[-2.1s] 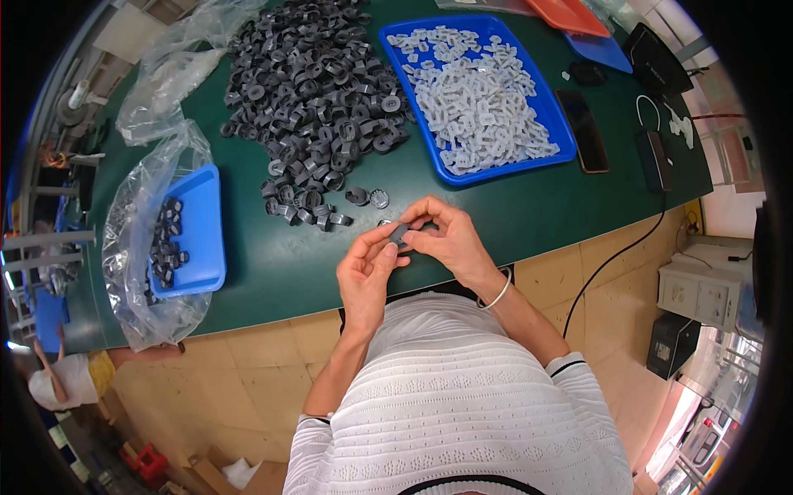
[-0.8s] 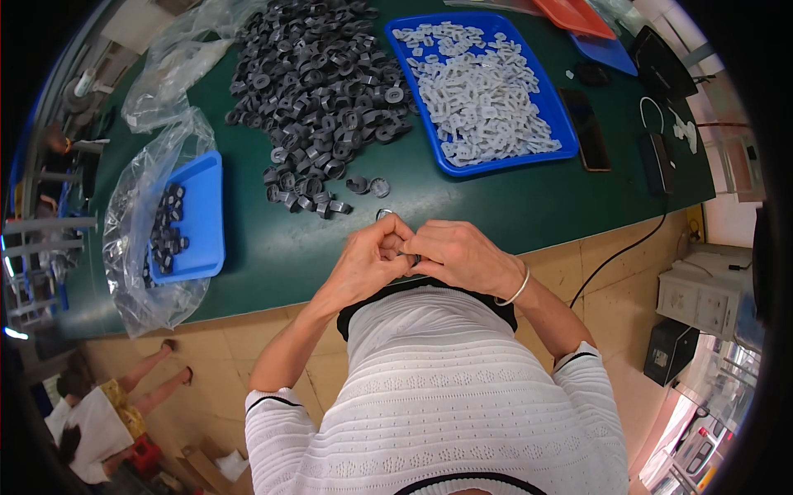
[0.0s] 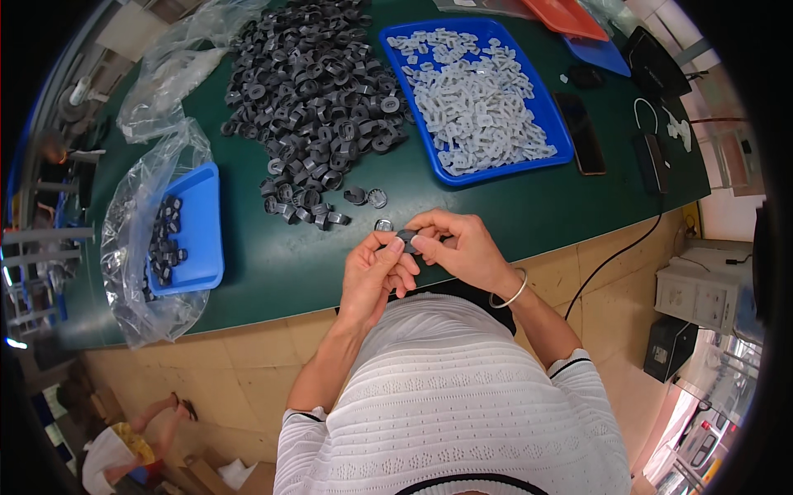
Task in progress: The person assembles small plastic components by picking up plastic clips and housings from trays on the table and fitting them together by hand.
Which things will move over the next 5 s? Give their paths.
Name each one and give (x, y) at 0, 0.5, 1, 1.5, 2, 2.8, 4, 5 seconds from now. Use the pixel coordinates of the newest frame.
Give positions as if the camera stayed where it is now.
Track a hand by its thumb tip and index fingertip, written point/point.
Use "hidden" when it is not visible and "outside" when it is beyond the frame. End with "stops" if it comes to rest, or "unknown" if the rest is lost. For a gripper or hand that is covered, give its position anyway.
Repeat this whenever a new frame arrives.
dark grey round plastic housing: (408, 240) (393, 245) (380, 245) (369, 245) (370, 249) (373, 255) (375, 261) hidden
dark grey round plastic housing: (384, 226) (384, 226) (384, 226) (395, 236) (402, 230) (401, 229) (406, 255) (407, 241)
left hand: (395, 238)/(401, 244) (379, 250)/(379, 246) (385, 238)/(372, 220) (397, 236)/(392, 226) (390, 234)/(391, 218) (397, 237)/(395, 221) (410, 254)/(401, 244) (396, 243)/(401, 244)
right hand: (418, 238)/(413, 239) (421, 236)/(417, 221) (452, 157)/(451, 148) (418, 225)/(421, 223) (414, 231)/(419, 230) (403, 233)/(404, 223) (411, 269)/(397, 246) (409, 247)/(407, 244)

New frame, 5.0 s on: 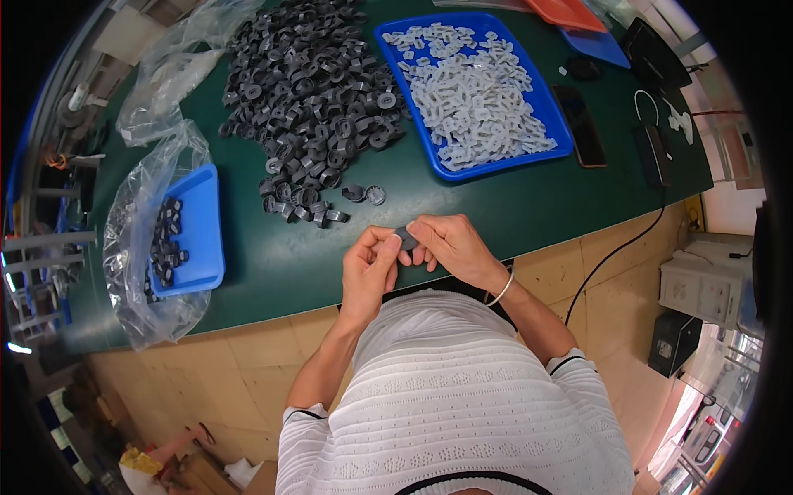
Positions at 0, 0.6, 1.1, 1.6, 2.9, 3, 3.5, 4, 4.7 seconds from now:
dark grey round plastic housing: (406, 238) (405, 233) hidden hidden (366, 243) (366, 243) (371, 243) (368, 235) (383, 254)
dark grey round plastic housing: (375, 194) (375, 194) (375, 194) hidden (396, 218) (396, 218) (396, 216) (399, 223) (412, 255)
small white plastic clip: hidden hidden hidden (449, 166) (400, 218) (400, 219) (401, 220) (401, 222) hidden
left hand: (395, 240)/(401, 241) (399, 235)/(400, 241) (359, 204)/(362, 207) (373, 204)/(370, 193) (390, 227)/(385, 207) (390, 227)/(386, 207) (397, 226)/(388, 210) (389, 220)/(382, 208) (412, 252)/(407, 238)
right hand: (409, 244)/(407, 241) (413, 242)/(413, 231) (472, 163)/(467, 149) (459, 176)/(459, 166) (407, 219)/(415, 222) (406, 220)/(415, 224) (401, 217)/(404, 209) (412, 236)/(397, 210) (422, 267)/(409, 247)

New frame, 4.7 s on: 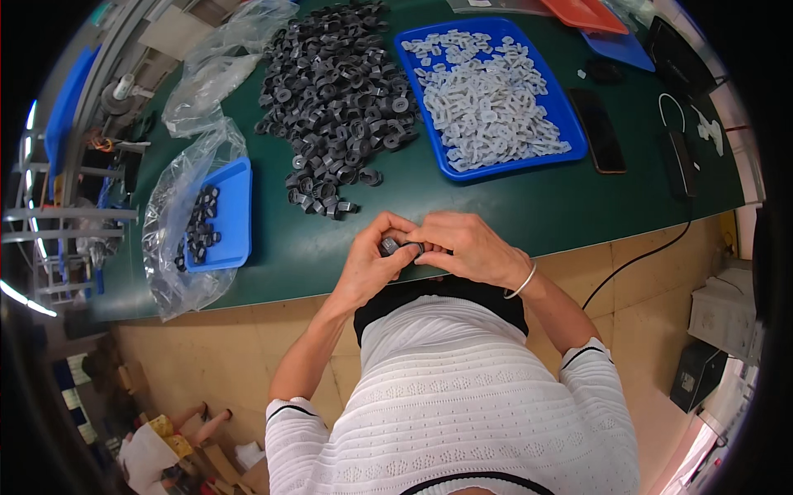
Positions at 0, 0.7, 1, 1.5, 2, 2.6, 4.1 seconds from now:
dark grey round plastic housing: (415, 249) (404, 268) (413, 263) hidden hidden hidden hidden
dark grey round plastic housing: hidden hidden hidden hidden hidden (388, 196) (400, 212)
small white plastic clip: hidden hidden hidden hidden hidden (420, 189) (404, 213)
left hand: (416, 247)/(413, 234) (393, 257)/(403, 274) (399, 255)/(406, 271) (275, 237)/(277, 244) (328, 201)/(324, 188) (386, 203)/(375, 198) (391, 222)/(392, 205)
right hand: (424, 261)/(411, 241) (424, 274)/(419, 272) (417, 270)/(417, 259) (388, 253)/(382, 237) (480, 146)/(477, 137) (427, 195)/(427, 187) (413, 218)/(414, 212)

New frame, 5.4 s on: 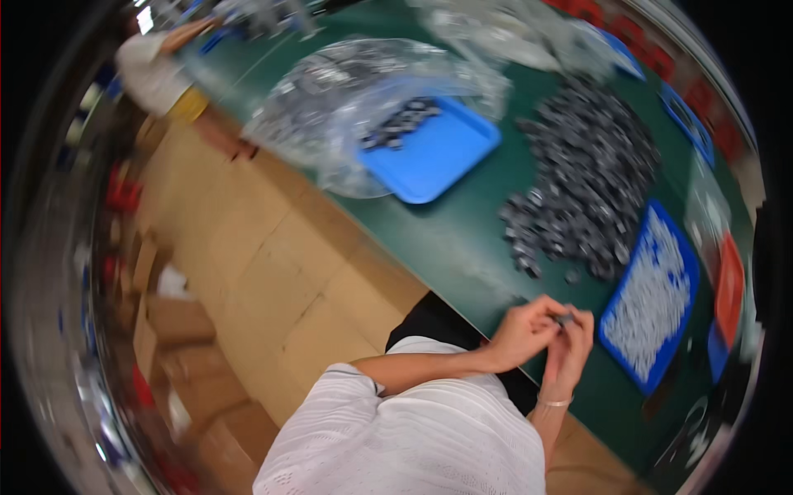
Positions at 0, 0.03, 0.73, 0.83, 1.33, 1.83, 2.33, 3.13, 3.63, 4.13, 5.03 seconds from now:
dark grey round plastic housing: (561, 319) (561, 319) (558, 315) (556, 318) (549, 332) (547, 327) (535, 333) (541, 328) (540, 331) hidden hidden
dark grey round plastic housing: (572, 276) (572, 276) (572, 276) (572, 276) (572, 276) (572, 276) (572, 276) (572, 276) (572, 276) (572, 276) (569, 297)
left hand: (546, 324)/(553, 307) (550, 325)/(557, 309) (554, 321)/(552, 312) (550, 325)/(550, 316) (546, 324)/(550, 322) (540, 325)/(547, 316) (536, 334)/(537, 327) (534, 324)/(534, 323) (535, 333)/(533, 328) (548, 272)/(553, 264) (560, 300)/(568, 288)
right hand: (560, 318)/(563, 310) (564, 320)/(567, 312) (556, 317)/(561, 317) (553, 319)/(558, 321) (547, 339)/(554, 331) (544, 340)/(551, 318) (532, 346)/(540, 327) (549, 333)/(544, 327) (538, 338)/(547, 330) (616, 328)/(620, 319) (600, 318)/(603, 312)

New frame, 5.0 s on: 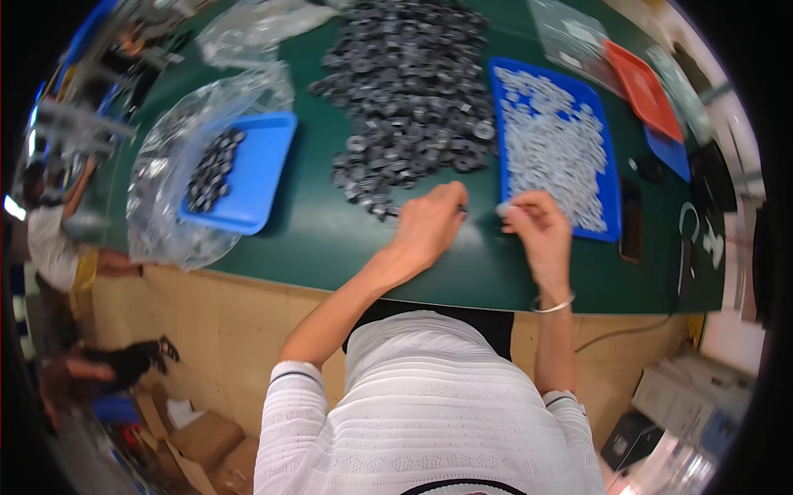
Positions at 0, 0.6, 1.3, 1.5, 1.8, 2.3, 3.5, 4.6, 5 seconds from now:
dark grey round plastic housing: (461, 210) (450, 240) (453, 236) (455, 236) (452, 237) (454, 239) (456, 266) (449, 248) (447, 251)
small white plastic clip: (504, 210) (470, 240) (464, 240) (457, 238) (452, 240) hidden hidden hidden hidden
left hand: (460, 217)/(459, 202) (448, 238)/(448, 229) (443, 242)/(446, 222) (445, 244)/(445, 223) (443, 246)/(443, 225) (446, 250)/(447, 230) (457, 270)/(454, 260) (439, 247)/(445, 254) (428, 244)/(435, 249)
right hand: (510, 210)/(511, 202) (474, 245)/(470, 232) (473, 242)/(474, 232) (465, 243)/(467, 234) (461, 244)/(466, 241) (454, 244)/(458, 236) (452, 282)/(456, 264) (457, 250)/(457, 245) (462, 258)/(462, 242)

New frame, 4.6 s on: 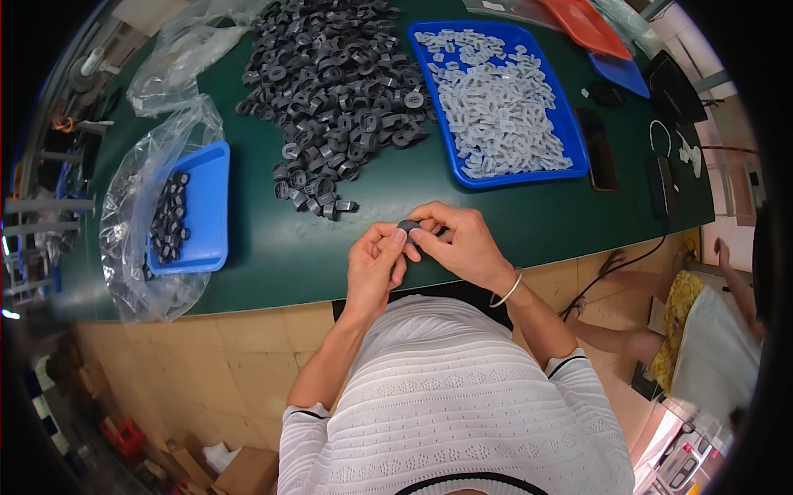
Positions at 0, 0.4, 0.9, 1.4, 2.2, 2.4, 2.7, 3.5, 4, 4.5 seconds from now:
dark grey round plastic housing: (347, 207) (347, 207) (348, 206) (387, 207) (400, 219) (402, 216) (402, 220) (401, 212) (400, 206) (411, 203)
small white plastic clip: hidden hidden hidden (417, 202) (416, 215) (429, 206) (407, 218) (402, 212) hidden hidden
left hand: (398, 230)/(407, 235) (386, 231)/(395, 234) (345, 213)/(338, 201) (388, 205)/(380, 200) (403, 214)/(407, 204) (395, 215)/(401, 201) (395, 220)/(398, 203) (396, 222)/(391, 201) (399, 218)/(389, 200) (410, 210)/(405, 194)
right hand: (417, 228)/(416, 223) (424, 235)/(420, 219) (484, 152)/(485, 147) (426, 193)/(419, 194) (426, 219)/(421, 204) (433, 209)/(430, 202) (414, 217)/(420, 219) (407, 213)/(410, 218) (408, 206)/(411, 196) (420, 200)/(416, 192)

